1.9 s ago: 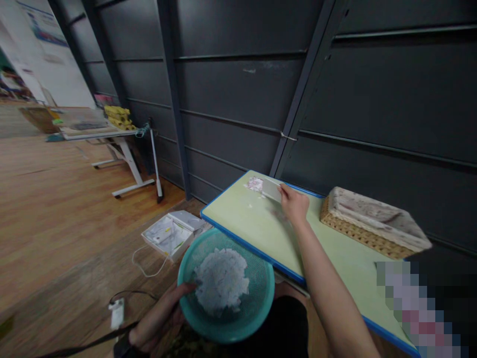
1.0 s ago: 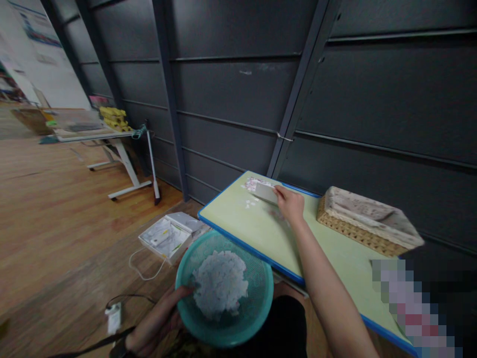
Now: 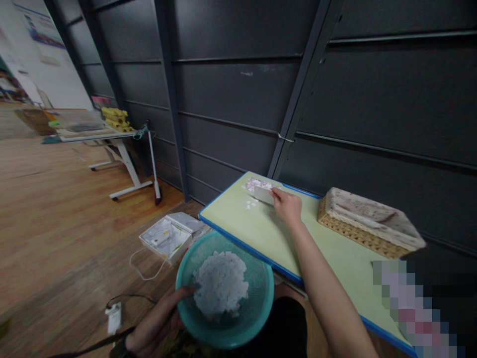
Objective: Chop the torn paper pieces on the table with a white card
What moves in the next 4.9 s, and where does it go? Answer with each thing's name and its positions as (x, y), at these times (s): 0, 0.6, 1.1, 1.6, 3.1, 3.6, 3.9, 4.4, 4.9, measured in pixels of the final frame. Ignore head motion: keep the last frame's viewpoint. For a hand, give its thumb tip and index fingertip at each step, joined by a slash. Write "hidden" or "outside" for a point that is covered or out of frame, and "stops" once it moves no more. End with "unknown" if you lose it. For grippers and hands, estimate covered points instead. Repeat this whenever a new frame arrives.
white card: (264, 195) (263, 196) (261, 199) (267, 198) (265, 202) (257, 200) (262, 203) (261, 205) (263, 208)
small torn white paper pieces: (250, 204) (250, 204) (250, 204) (250, 204) (248, 208) (249, 210) (248, 211) (247, 214) (241, 223)

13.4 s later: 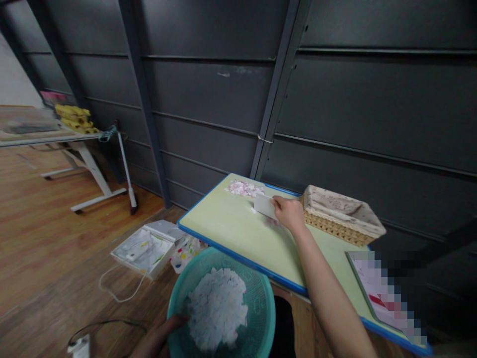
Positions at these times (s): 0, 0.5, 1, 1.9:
white card: (265, 206) (265, 206) (263, 214) (253, 233)
right hand: (275, 201)/(272, 202) (274, 199)/(272, 199) (270, 204)/(267, 208) (257, 219)/(257, 224)

